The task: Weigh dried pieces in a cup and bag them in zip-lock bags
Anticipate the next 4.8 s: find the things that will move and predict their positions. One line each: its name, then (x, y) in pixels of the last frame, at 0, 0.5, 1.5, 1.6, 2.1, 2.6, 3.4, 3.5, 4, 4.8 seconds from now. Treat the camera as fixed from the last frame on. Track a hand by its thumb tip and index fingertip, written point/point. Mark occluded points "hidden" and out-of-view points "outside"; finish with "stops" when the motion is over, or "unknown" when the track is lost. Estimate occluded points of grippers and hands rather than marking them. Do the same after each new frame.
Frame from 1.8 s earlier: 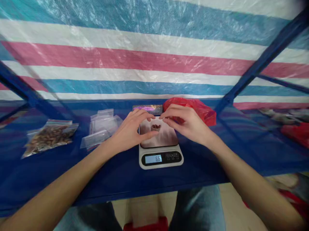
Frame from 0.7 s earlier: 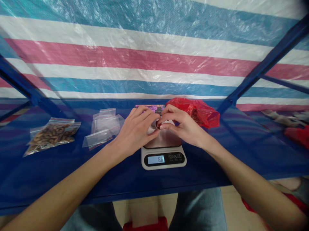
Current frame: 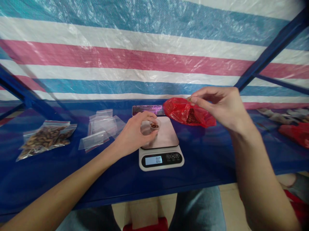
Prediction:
left hand: (156, 131)/(158, 124) (142, 109)/(145, 104) (133, 115)/(140, 117) (133, 115)/(140, 117) (160, 138)/(155, 122) (141, 112)/(140, 108) (158, 133)/(154, 123) (157, 133)/(153, 122) (144, 112)/(148, 119) (141, 110)/(147, 117)
right hand: (191, 99)/(190, 102) (193, 110)/(190, 110) (193, 98)/(185, 98) (191, 99)/(184, 99) (168, 123)/(156, 126) (166, 122)/(158, 125) (175, 117)/(161, 119) (200, 103)/(189, 109) (185, 117)/(181, 116) (193, 96)/(189, 94)

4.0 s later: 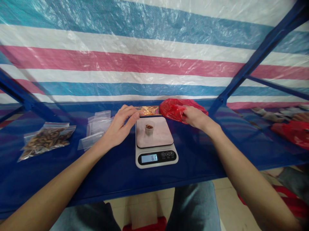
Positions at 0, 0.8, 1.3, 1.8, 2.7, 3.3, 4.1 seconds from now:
pinch of dried brown pieces: hidden (186, 98) (149, 123) (148, 126) stops
left hand: (139, 113)/(144, 119) (137, 111)/(142, 117) (135, 111)/(141, 119) (135, 111)/(142, 118) (132, 116)/(137, 117) (128, 114)/(134, 114) (114, 111)/(117, 117)
right hand: (180, 117)/(176, 116) (185, 97)/(182, 96) (150, 123)/(150, 128) (149, 125)/(150, 131) (157, 129)/(156, 128) (157, 121)/(158, 122) (190, 113)/(190, 116)

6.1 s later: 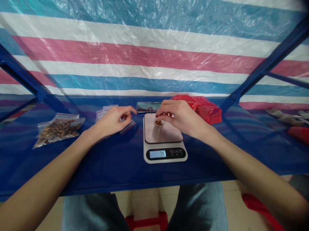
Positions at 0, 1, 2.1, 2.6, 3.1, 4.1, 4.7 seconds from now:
left hand: (130, 117)/(136, 116) (130, 117)/(135, 118) (126, 113)/(130, 114) (126, 113)/(130, 113) (126, 113)/(131, 112) (127, 113)/(132, 114) (127, 113)/(132, 115)
right hand: (158, 115)/(157, 121) (164, 113)/(158, 119) (206, 92)/(199, 90) (193, 111)/(186, 110) (199, 111)/(192, 110) (191, 112)/(184, 106) (196, 111)/(186, 110)

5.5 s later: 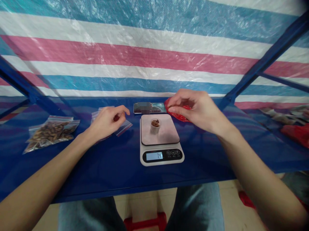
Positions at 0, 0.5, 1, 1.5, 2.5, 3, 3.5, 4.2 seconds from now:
left hand: (124, 115)/(129, 117) (124, 116)/(129, 118) (124, 116)/(128, 119) (123, 114)/(128, 116) (122, 108)/(126, 112) (123, 109)/(128, 111) stops
right hand: (169, 109)/(171, 108) (155, 123)/(154, 126) (189, 91)/(185, 91) (196, 90)/(191, 91) (193, 111)/(190, 112) (183, 113)/(181, 116) (181, 113)/(174, 108) (180, 104)/(178, 107)

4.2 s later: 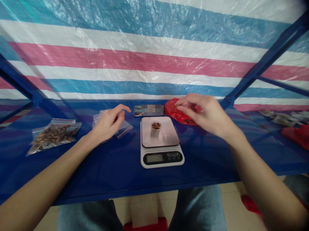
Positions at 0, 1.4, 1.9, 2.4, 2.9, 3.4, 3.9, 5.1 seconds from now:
right hand: (179, 107)/(178, 110) (167, 108)/(165, 112) (193, 109)/(195, 115) (194, 116)/(185, 115) (185, 116)/(180, 114) (185, 118)/(178, 116) (187, 117)/(183, 117) (199, 121)/(194, 115)

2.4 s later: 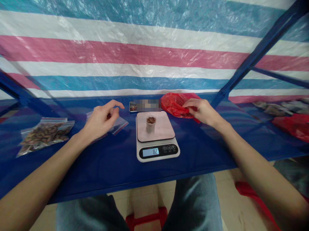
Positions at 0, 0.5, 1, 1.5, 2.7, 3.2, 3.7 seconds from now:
red plastic bag: (180, 105) (180, 105) (180, 105) (180, 105) (183, 105) (187, 103) (202, 100)
left hand: (118, 111)/(123, 110) (120, 111)/(125, 110) (119, 111)/(124, 109) (120, 110)/(125, 110) (118, 110)/(124, 108) (122, 109)/(127, 107) (182, 104)/(186, 98)
right hand: (189, 109)/(181, 109) (181, 110)/(176, 109) (180, 112)/(174, 110) (183, 111)/(179, 111) (194, 114)/(190, 109) (212, 94)/(207, 87) (217, 86)/(219, 79)

